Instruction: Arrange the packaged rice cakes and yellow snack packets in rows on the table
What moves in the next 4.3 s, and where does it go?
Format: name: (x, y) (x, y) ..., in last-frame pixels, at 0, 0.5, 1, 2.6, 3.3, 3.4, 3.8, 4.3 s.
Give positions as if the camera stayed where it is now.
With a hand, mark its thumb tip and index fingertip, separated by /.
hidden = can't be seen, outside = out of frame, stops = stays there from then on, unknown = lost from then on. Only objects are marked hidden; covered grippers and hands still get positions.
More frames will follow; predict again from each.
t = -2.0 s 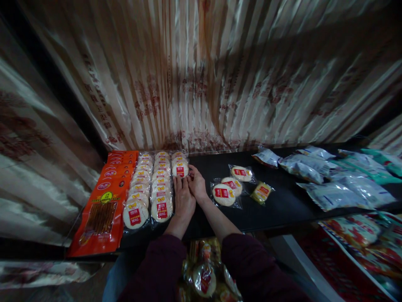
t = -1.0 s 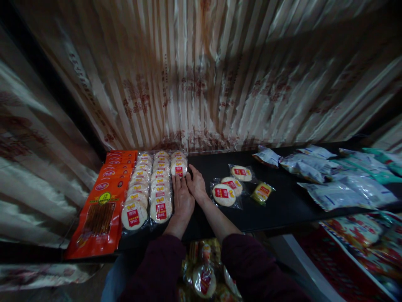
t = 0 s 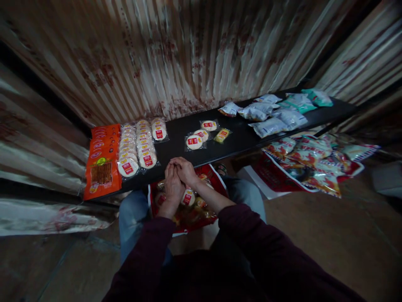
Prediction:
wrapped round rice cake with red label: (188, 198) (187, 198) (184, 198) (176, 199) (182, 195) (183, 195) (182, 196) (184, 190)
left hand: (180, 176)/(178, 164) (184, 210)/(182, 197) (178, 205)/(177, 196) (172, 200)/(173, 196) (178, 204)/(178, 198) (179, 205)/(178, 198) (180, 203)/(175, 196) (180, 200)/(176, 194)
right hand: (178, 166)/(169, 164) (195, 199)/(191, 191) unknown

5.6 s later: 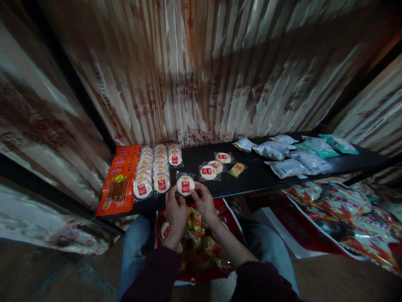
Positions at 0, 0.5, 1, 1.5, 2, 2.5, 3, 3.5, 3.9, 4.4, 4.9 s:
wrapped round rice cake with red label: (185, 185) (182, 174) (182, 167) (178, 164) (177, 163) stops
left hand: (182, 198)/(180, 188) (182, 187)/(179, 176) (183, 184)/(182, 172) (182, 181)/(181, 170) (182, 178)/(180, 168) (181, 178)/(179, 168) (182, 178)/(180, 167) (181, 176)/(180, 166) (182, 177)/(181, 167) (189, 191)/(187, 179) (195, 220)/(194, 205)
right hand: (192, 190)/(192, 183) (187, 178)/(188, 172) (187, 171)/(187, 165) (184, 168)/(183, 162) (184, 167)/(182, 162) (182, 167)/(182, 161) (183, 166)/(181, 160) (182, 165)/(181, 160) (183, 165)/(183, 160) (188, 176)/(185, 169) (194, 209)/(184, 201)

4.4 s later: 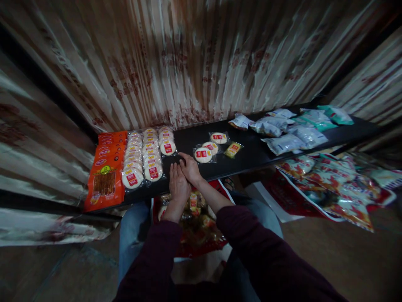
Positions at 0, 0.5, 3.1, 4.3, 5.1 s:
wrapped round rice cake with red label: hidden (218, 214) (214, 225) (190, 226) (192, 229)
left hand: (183, 176)/(181, 165) (190, 205)/(188, 191) unknown
right hand: (181, 161)/(177, 154) (189, 194)/(178, 188) (212, 223)/(210, 213) (199, 220)/(196, 212) (197, 222)/(196, 219)

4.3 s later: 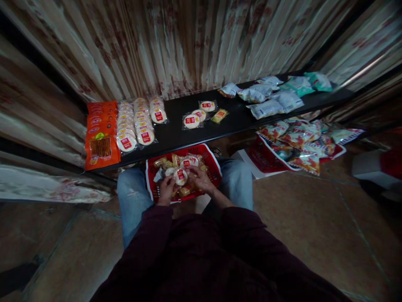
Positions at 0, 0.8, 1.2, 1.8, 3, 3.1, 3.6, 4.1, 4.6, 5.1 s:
wrapped round rice cake with red label: (180, 176) (181, 177) (178, 173) (182, 172) (173, 171) (174, 171) (183, 170) (181, 172) (179, 165) (172, 144)
left hand: (177, 177)/(175, 177) (176, 177)/(173, 172) (176, 177)/(170, 175) (175, 179)/(173, 170) (173, 177)/(172, 173) (173, 177)/(173, 172) (180, 180)/(178, 174) (177, 178)/(174, 175) (173, 174)/(175, 170) (166, 158)/(169, 150)
right hand: (188, 174)/(187, 169) (187, 174)/(186, 173) (187, 174)/(186, 170) (189, 172)/(188, 171) (186, 175)/(181, 172) (185, 176)/(181, 171) (186, 173)/(183, 170) (187, 172)/(184, 173) (187, 167)/(184, 164) (180, 148)/(179, 144)

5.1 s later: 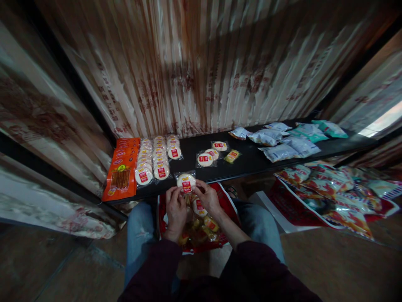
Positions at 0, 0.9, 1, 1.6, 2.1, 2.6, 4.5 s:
wrapped round rice cake with red label: (186, 184) (180, 164) (180, 162) (177, 157) stops
wrapped round rice cake with red label: (184, 210) (184, 210) (184, 210) (184, 210) (184, 210) (184, 210) (197, 206)
left hand: (179, 196)/(183, 188) (184, 181)/(181, 168) (184, 180)/(181, 167) (183, 175)/(181, 161) (182, 174)/(180, 161) (182, 175)/(180, 162) (198, 218)/(193, 205)
right hand: (193, 186)/(192, 182) (189, 168)/(186, 165) (188, 166)/(185, 164) (185, 161)/(182, 159) (182, 159)/(180, 153) (182, 161)/(181, 155) (207, 220)/(200, 207)

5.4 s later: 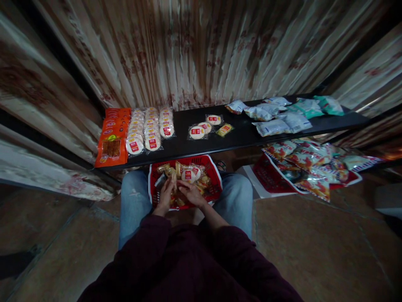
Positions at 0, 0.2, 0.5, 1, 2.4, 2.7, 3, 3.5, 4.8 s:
left hand: (173, 181)/(172, 178) (172, 181)/(174, 178) (163, 183)/(171, 181) (166, 186)/(171, 183) (178, 191)/(173, 181) (180, 190)/(176, 182) (171, 187)/(174, 184) (168, 186)/(172, 183) (171, 181)/(168, 177)
right hand: (180, 188)/(176, 182) (179, 188)/(175, 184) (183, 188)/(180, 182) (183, 189)/(184, 183) (184, 188)/(183, 184) (183, 189)/(180, 183) (183, 190)/(179, 184) (182, 190)/(180, 185) (184, 180)/(181, 175)

